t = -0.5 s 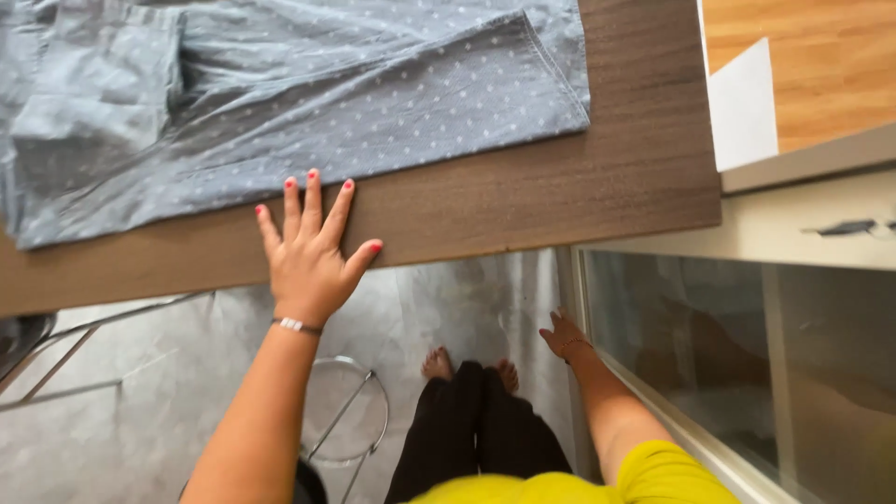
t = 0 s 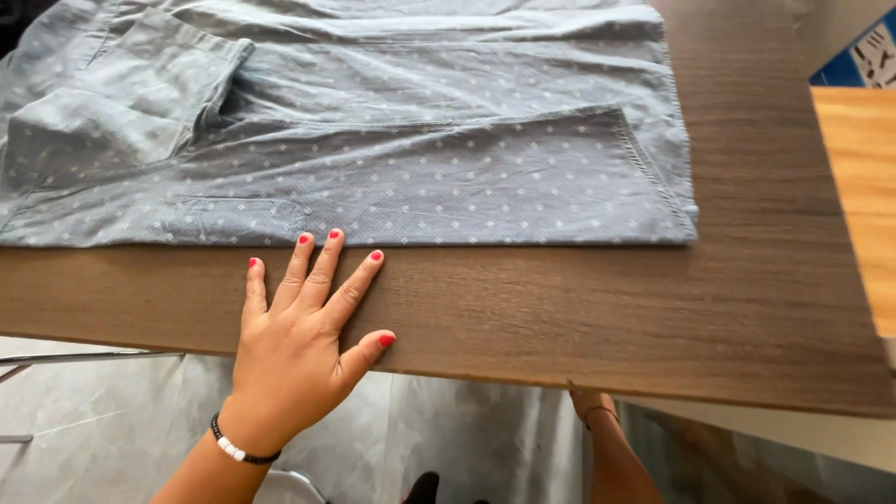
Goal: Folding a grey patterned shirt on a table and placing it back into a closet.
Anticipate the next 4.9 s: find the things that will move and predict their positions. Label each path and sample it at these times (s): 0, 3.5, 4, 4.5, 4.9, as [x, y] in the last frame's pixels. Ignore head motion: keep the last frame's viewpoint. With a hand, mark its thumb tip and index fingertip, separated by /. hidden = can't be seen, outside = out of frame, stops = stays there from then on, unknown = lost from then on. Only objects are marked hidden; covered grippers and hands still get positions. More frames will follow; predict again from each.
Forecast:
blue cloth: hidden hidden [701, 299] [741, 278] [741, 274]
left hand: [391, 337]/[377, 259] [370, 342]/[353, 270] [385, 345]/[374, 273] [378, 364]/[369, 288] [248, 282]/[228, 228]

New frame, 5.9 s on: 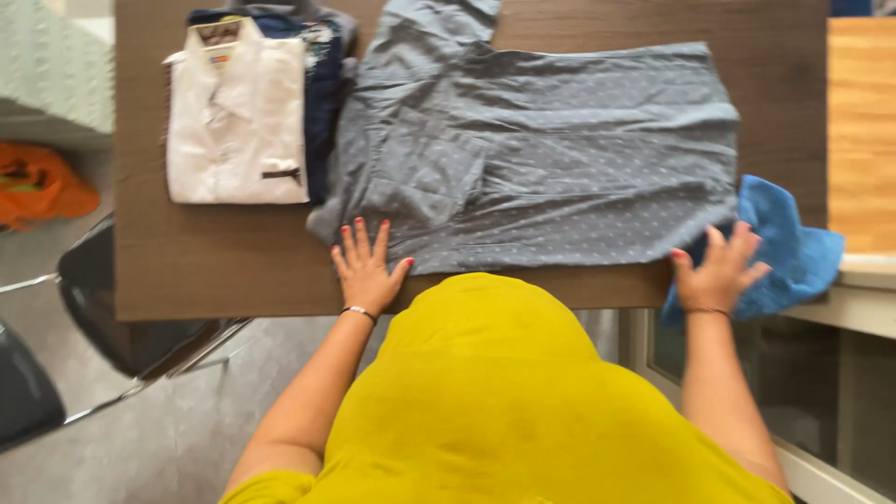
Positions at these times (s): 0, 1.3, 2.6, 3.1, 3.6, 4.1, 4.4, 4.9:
grey patterned shirt: [532, 154] [532, 154] [524, 143] [510, 147] [520, 150] [519, 148] [516, 150] [500, 144]
left hand: [411, 263]/[386, 223] [419, 246]/[398, 212] [399, 134]/[403, 130] [369, 213]/[375, 203] [388, 201]/[382, 193] [377, 217]/[381, 178] [374, 219]/[380, 183] [408, 244]/[404, 208]
right hand: [671, 250]/[705, 230] [441, 283]/[413, 238] [476, 164]/[480, 151] [476, 233]/[468, 232] [476, 242]/[466, 241] [471, 254]/[461, 243] [444, 243]/[443, 206] [392, 148]/[387, 138]

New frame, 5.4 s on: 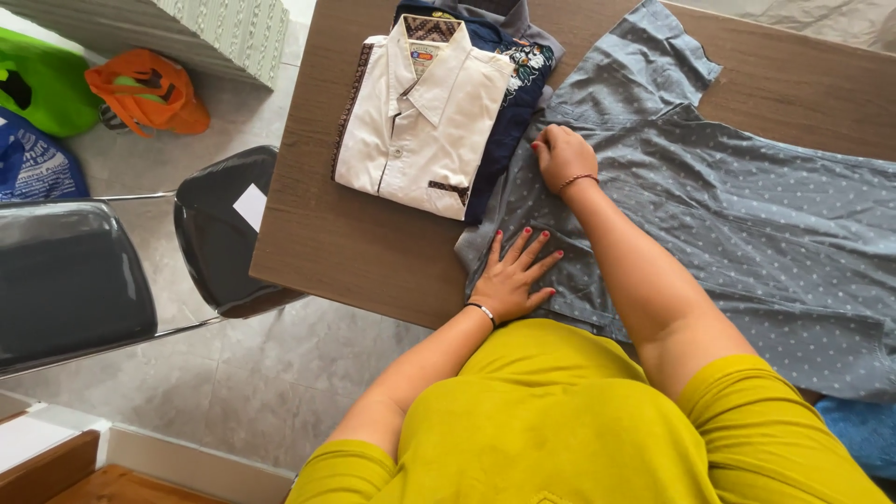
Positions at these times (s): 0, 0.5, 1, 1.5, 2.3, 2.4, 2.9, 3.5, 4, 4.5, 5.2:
grey patterned shirt: [693, 224] [699, 236] [699, 236] [699, 236] [699, 236] [699, 236] [699, 236] [680, 235] [671, 277] [654, 299] [645, 288]
stack of folded shirts: [437, 115] [442, 102] [409, 84] [386, 112] stops
left hand: [552, 290]/[561, 255] [528, 142]/[549, 109] [549, 154]/[559, 112] [559, 282]/[550, 233] [649, 290]/[642, 249] [655, 282]/[652, 241] [590, 195]/[582, 157] [562, 112]/[560, 105] [555, 192]/[561, 185] [523, 291]/[527, 282] [511, 301]/[493, 281]
right hand: [537, 144]/[545, 144] [638, 353]/[636, 366] [710, 415]/[706, 421] [730, 345]/[751, 310] [726, 328]/[725, 280] [700, 318]/[698, 270] [830, 213]/[860, 181] [840, 172]/[832, 155] [881, 249]/[876, 247] [807, 332]/[808, 325] [766, 297]/[789, 261]

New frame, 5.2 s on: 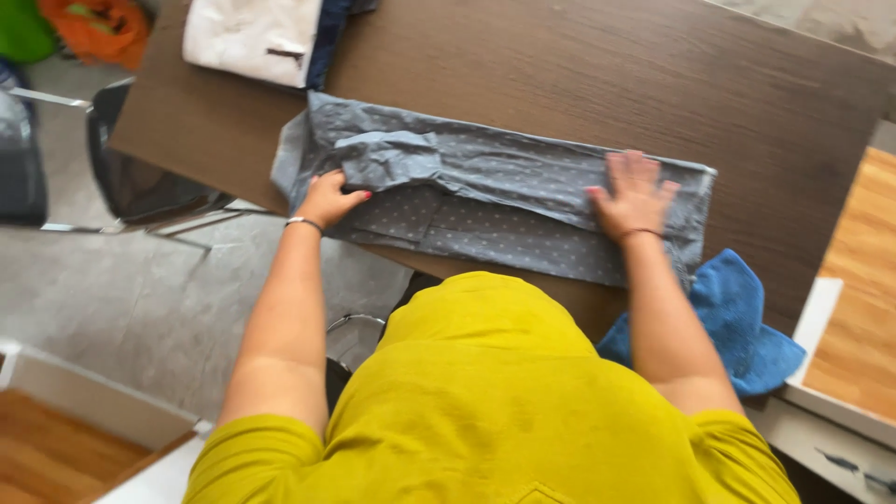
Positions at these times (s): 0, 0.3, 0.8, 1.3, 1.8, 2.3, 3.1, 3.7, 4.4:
left hand: [367, 191]/[358, 177] [363, 176]/[359, 170] [364, 178]/[359, 173] [360, 170]/[362, 140] [340, 160]/[335, 114] [374, 199]/[382, 163] [401, 181]/[401, 157] [427, 187]/[417, 150] [367, 131]/[350, 100]
right hand: [593, 189]/[614, 156] [653, 187]/[693, 162] [483, 189]/[484, 160] [423, 175]/[437, 139] [436, 179]/[446, 141] [361, 192]/[374, 154] [548, 181]/[576, 155] [651, 179]/[687, 155] [516, 205]/[533, 168]

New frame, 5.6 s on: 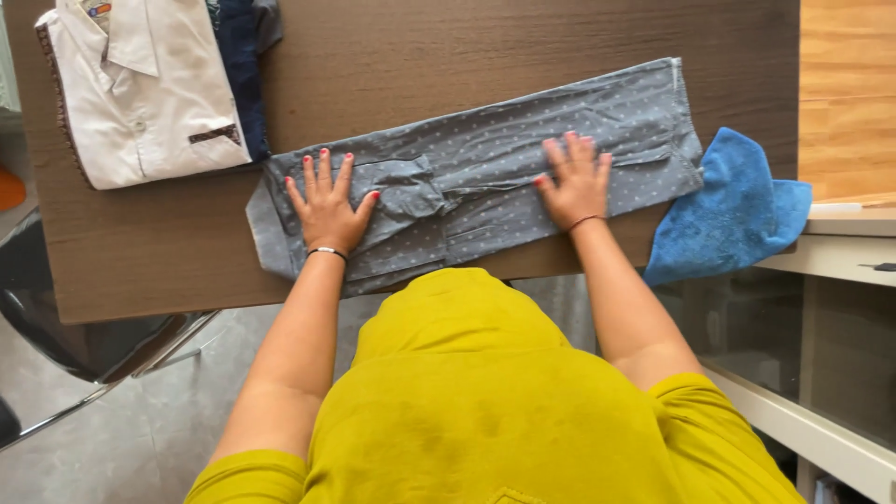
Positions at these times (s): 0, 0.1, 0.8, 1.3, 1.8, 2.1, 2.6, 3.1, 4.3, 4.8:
grey patterned shirt: [483, 175] [483, 175] [483, 175] [475, 178] [490, 176] [458, 178] [434, 187] stops
left hand: [376, 195]/[350, 156] [376, 194]/[350, 155] [500, 231]/[486, 189] stops
right hand: [533, 179]/[547, 142] [586, 155]/[609, 123] [650, 105]/[678, 68] [649, 128]/[672, 126] [663, 120]/[670, 97] [613, 142]/[623, 112] [549, 165]/[546, 118] [549, 173]/[537, 136] [505, 154]/[507, 103] [514, 147]/[526, 94]

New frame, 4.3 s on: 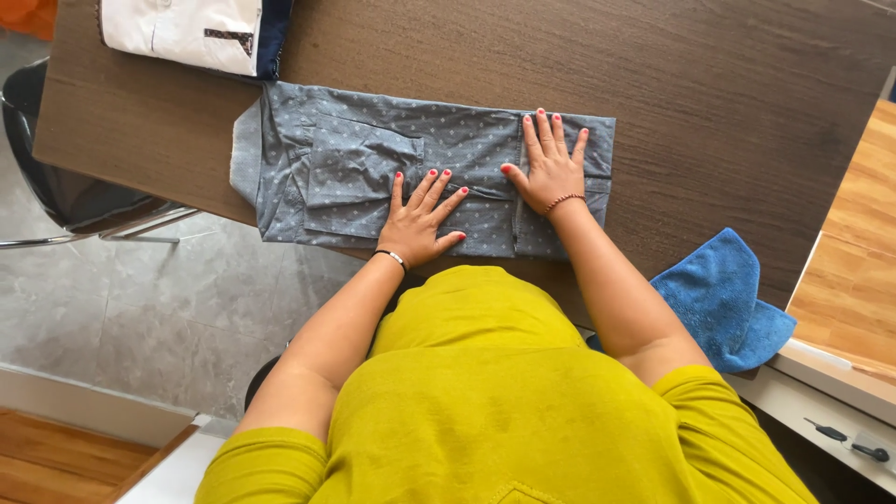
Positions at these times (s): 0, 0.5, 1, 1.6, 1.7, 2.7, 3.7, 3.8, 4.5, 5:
grey patterned shirt: [427, 174] [427, 174] [439, 171] [506, 162] stops
right hand: [501, 167]/[523, 119] [512, 163]/[546, 117] [508, 183]/[526, 134] [493, 189]/[510, 132] [480, 201]/[489, 150] [434, 198]/[441, 141] [472, 244]/[471, 195] [483, 246]/[485, 197] [534, 187]/[561, 135] [613, 127]/[648, 85]

